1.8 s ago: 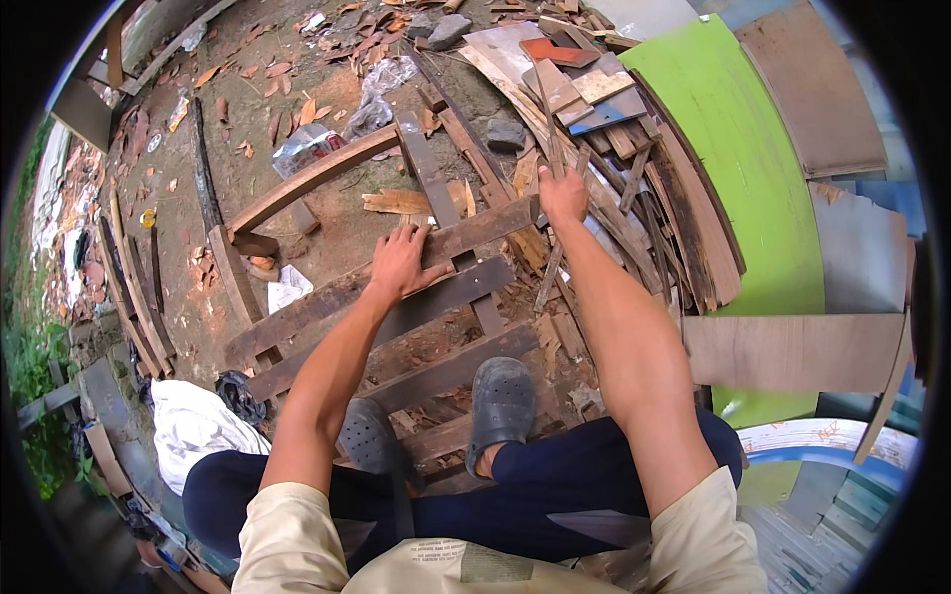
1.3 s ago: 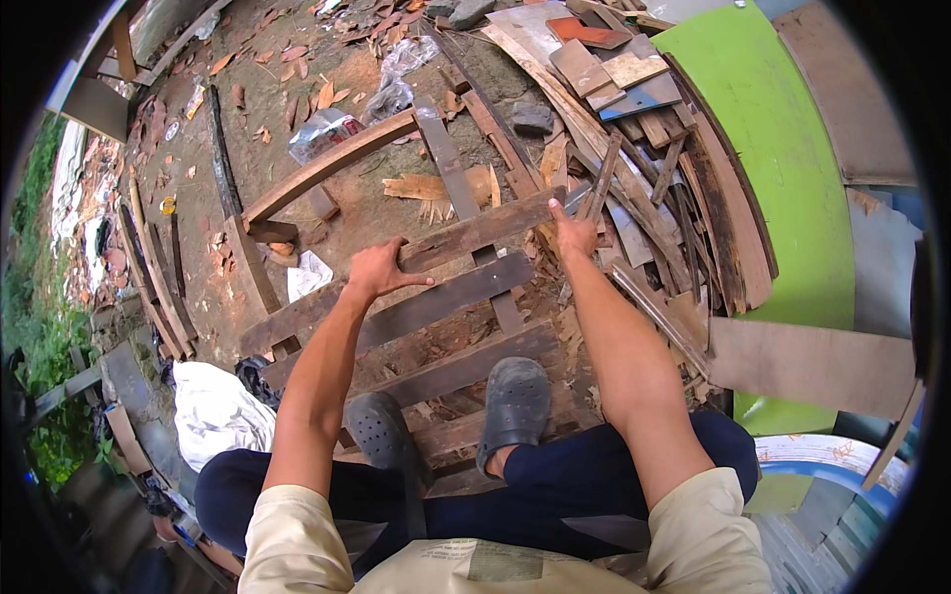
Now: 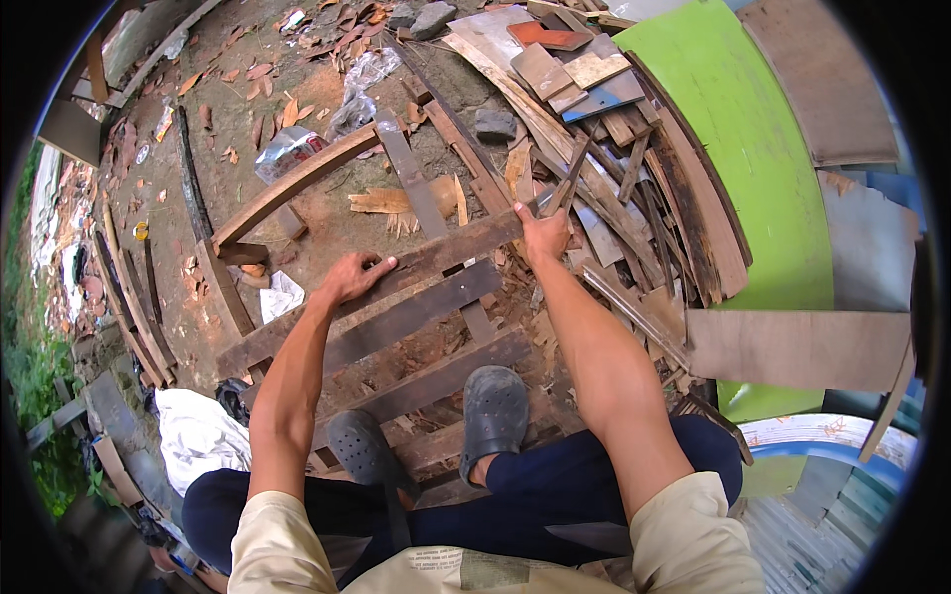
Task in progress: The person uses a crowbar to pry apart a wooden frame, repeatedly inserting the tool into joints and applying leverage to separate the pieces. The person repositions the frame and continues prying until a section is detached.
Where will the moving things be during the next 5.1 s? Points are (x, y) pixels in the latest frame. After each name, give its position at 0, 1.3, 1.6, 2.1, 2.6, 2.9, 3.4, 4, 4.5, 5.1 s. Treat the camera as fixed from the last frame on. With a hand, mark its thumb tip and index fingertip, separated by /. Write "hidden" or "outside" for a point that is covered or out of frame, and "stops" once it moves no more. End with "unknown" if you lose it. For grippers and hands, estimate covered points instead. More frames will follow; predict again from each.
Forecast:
hand saw with wooden handle: (559, 196) (551, 199) (559, 209) (578, 212) (566, 176) (553, 188) (533, 194) (542, 201) stops
long brown wooden plank: (374, 284) (373, 292) (401, 280) (405, 273) (383, 281) (382, 281) (381, 280) (380, 276) (371, 283) (369, 287)
left hand: (396, 262)/(377, 268) (449, 240)/(426, 238) (468, 233)/(435, 221) (483, 258)/(463, 213) (431, 292)/(399, 245) (420, 287)/(405, 247) (413, 288)/(400, 248) (405, 286)/(396, 248) (416, 287)/(402, 248) (419, 286)/(398, 249)
right hand: (512, 205)/(548, 214) (505, 208)/(535, 214) (527, 237)/(543, 240) (549, 252)/(571, 262) (518, 213)/(543, 221) (516, 213)/(537, 219) (508, 213)/(525, 219) (509, 223)/(526, 230) (514, 216)/(533, 223) (517, 212)/(537, 218)

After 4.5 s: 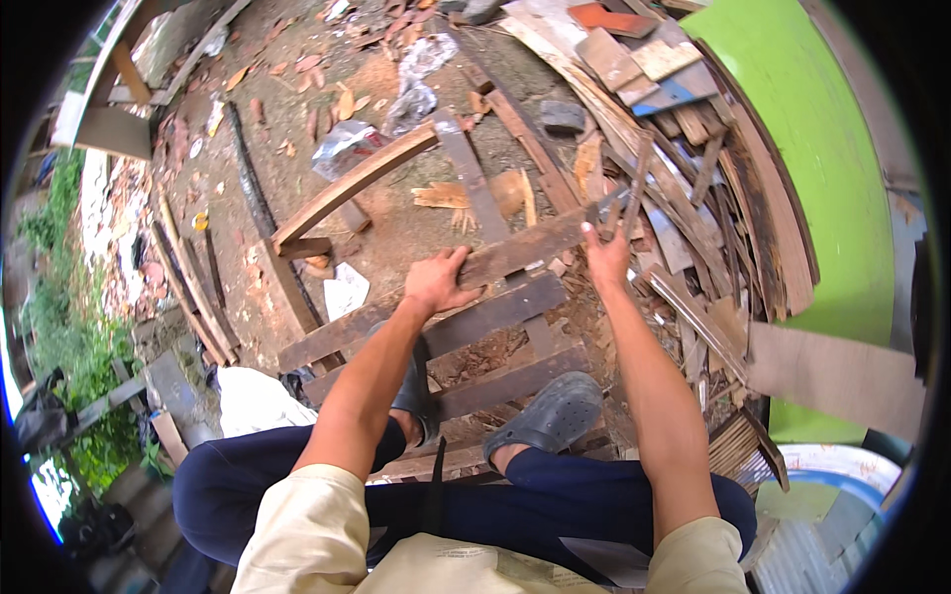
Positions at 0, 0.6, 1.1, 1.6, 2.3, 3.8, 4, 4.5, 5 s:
hand saw with wooden handle: (617, 205) (614, 205) (601, 240) (563, 279) (572, 294) (577, 276) (559, 247) (564, 264) (585, 294)
long brown wooden plank: (434, 285) (431, 287) (467, 271) (474, 268) (465, 280) stops
left hand: (479, 291)/(465, 249) (482, 290)/(461, 250) (539, 238)/(519, 224) (537, 238)/(516, 228) (531, 235)/(510, 229) (530, 234)/(513, 231) (534, 239)/(515, 234) (527, 242)/(509, 235) (525, 241)/(508, 233)
right hand: (582, 222)/(601, 227) (585, 216)/(606, 221) (607, 285)/(612, 288) (573, 350)/(584, 336) (582, 359)/(595, 326) (590, 336)/(602, 304) (571, 306)/(584, 278) (575, 330)/(586, 300) (596, 367)/(611, 329)

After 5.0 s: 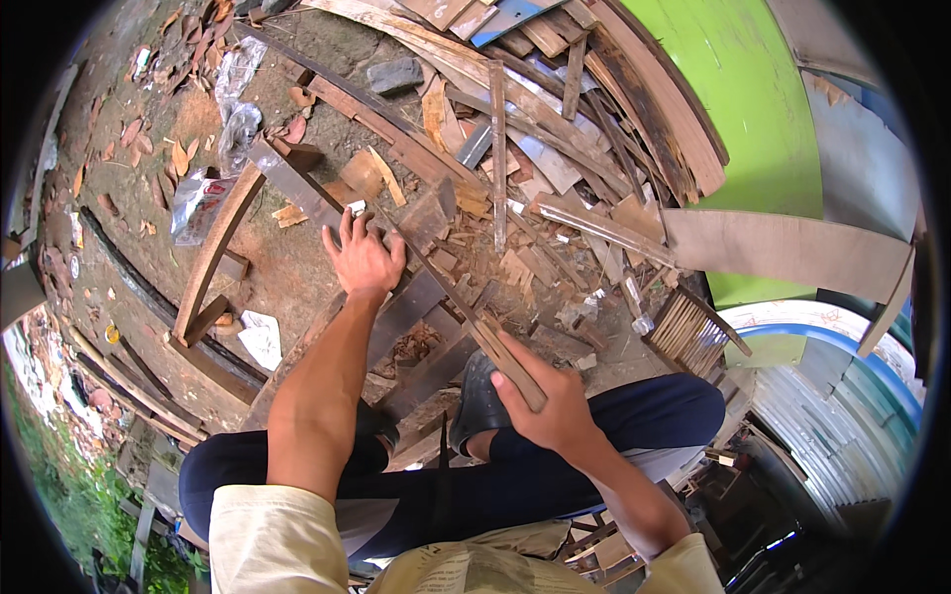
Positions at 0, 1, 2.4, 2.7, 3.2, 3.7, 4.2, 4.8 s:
hand saw with wooden handle: (461, 306) (399, 236) (411, 258) (406, 248) (396, 221) (400, 240) (433, 284) (452, 291)
long brown wooden plank: (352, 301) (327, 304) stops
left hand: (394, 234)/(376, 229) (393, 262)/(334, 247) (385, 254)/(351, 267) (387, 255)/(353, 270) (391, 252)/(356, 270) (387, 257)/(355, 276) stops
right hand: (495, 377)/(499, 330) (427, 276)/(434, 242) (447, 313)/(447, 265) (447, 304)/(439, 251) (431, 272)/(422, 221) (441, 295)/(431, 246) (482, 349)/(464, 292) (505, 361)/(489, 309)

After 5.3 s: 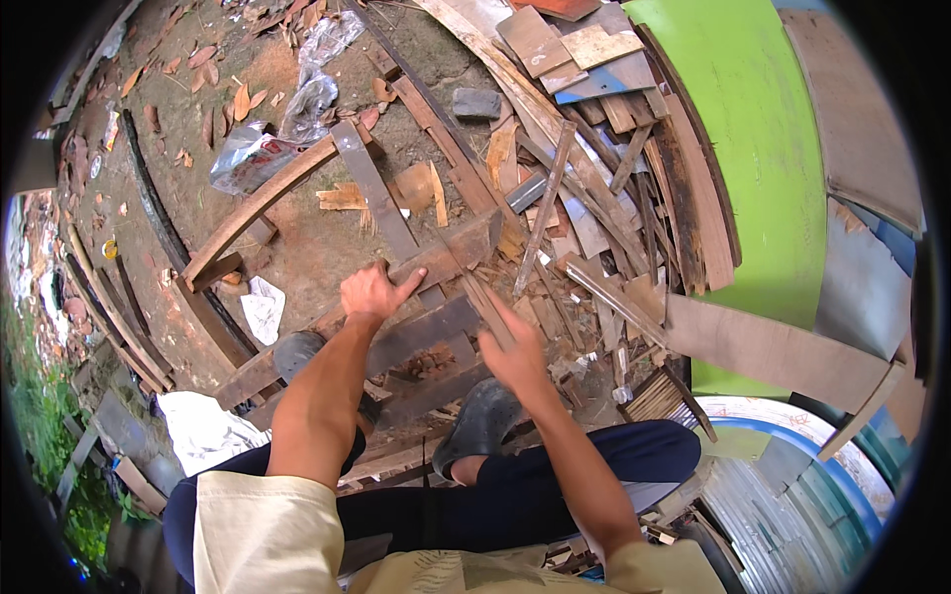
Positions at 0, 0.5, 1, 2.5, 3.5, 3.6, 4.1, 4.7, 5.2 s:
hand saw with wooden handle: (465, 273) (447, 237) (447, 249) (495, 351) (451, 249) (448, 235) (449, 238) (499, 363) (508, 363)
right hand: (488, 329)/(487, 286) (462, 283)/(467, 237) (474, 310)/(474, 270) (514, 402)/(516, 355) (491, 338)/(494, 292) (474, 305)/(478, 264) (468, 303)/(475, 263) (517, 420)/(522, 371) (529, 423)/(533, 375)

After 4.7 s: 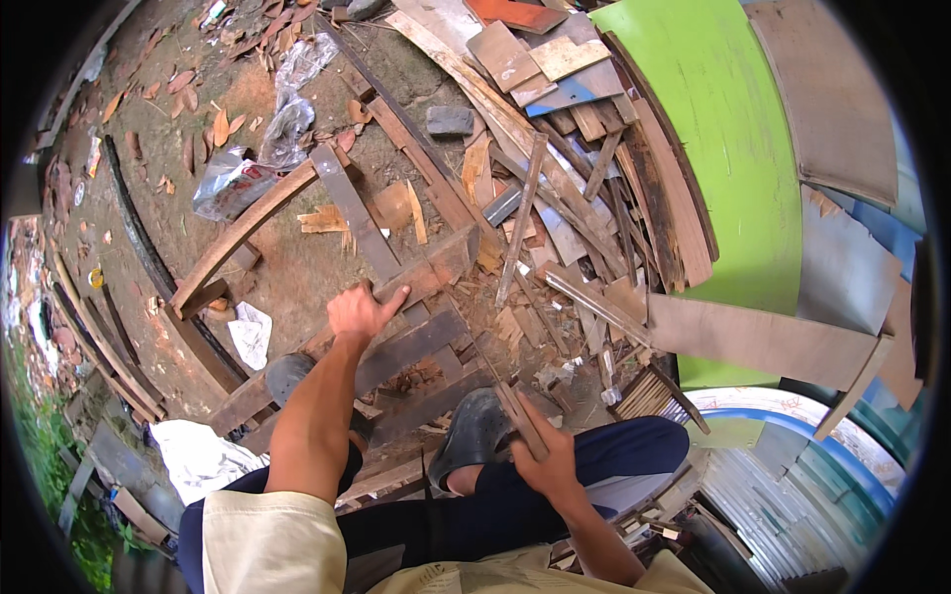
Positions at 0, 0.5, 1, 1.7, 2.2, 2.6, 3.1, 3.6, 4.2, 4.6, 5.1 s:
hand saw with wooden handle: (492, 374) (501, 375) (499, 375) (440, 266) (451, 300) (443, 262) (445, 283) (465, 326) (492, 376) stops
right hand: (512, 429)/(514, 381) (524, 432)/(525, 384) (520, 416)/(519, 371) (468, 339)/(471, 298) (478, 363)/(482, 317) (465, 323)/(469, 285) (471, 348)/(475, 304) (491, 386)/(492, 339) (515, 439)/(519, 382) (510, 425)/(511, 369) (521, 438)/(520, 382)

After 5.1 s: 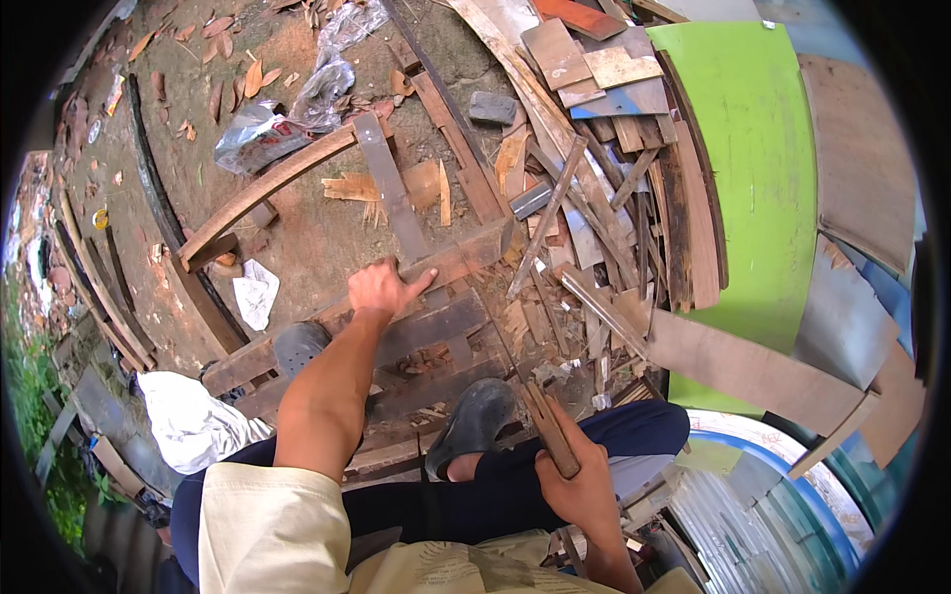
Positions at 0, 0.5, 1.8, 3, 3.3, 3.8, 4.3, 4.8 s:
hand saw with wooden handle: (517, 371) (518, 394) (499, 344) (485, 292) (513, 387) stops
right hand: (534, 434)/(538, 380) (538, 452)/(544, 397) (519, 400)/(524, 356) (498, 345)/(506, 303) (531, 441)/(538, 395) (532, 438)/(540, 390) (539, 451)/(545, 405) (532, 426)/(538, 383)

